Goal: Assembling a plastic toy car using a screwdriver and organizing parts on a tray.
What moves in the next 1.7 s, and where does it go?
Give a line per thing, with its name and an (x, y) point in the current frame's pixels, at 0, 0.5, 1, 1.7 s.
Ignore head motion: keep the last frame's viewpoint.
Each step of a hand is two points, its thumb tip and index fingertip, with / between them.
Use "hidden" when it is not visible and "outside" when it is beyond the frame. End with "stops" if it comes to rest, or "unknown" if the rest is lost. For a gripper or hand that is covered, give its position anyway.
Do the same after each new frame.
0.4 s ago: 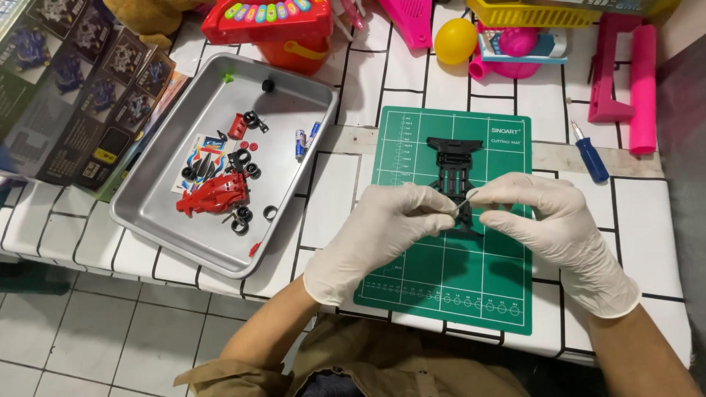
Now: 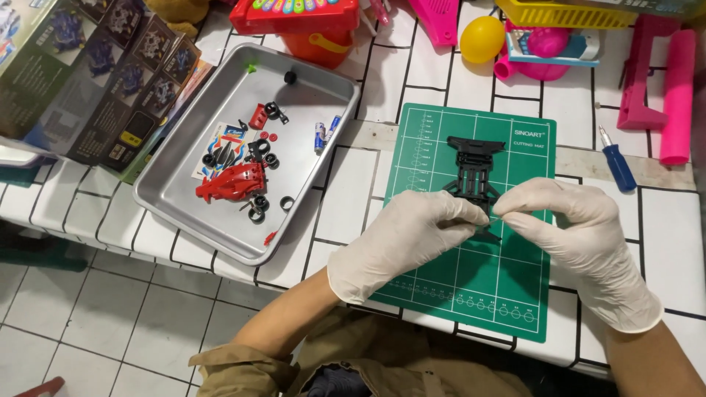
small black toy wheel: (271, 161) (271, 161) (313, 162) (391, 165)
left hand: (474, 234)/(485, 218) (256, 178)/(274, 155) (269, 171)/(275, 161) (391, 180)/(410, 151)
right hand: (506, 217)/(504, 210) (542, 189)/(537, 176) (549, 179)/(536, 174) (536, 181)/(520, 178)

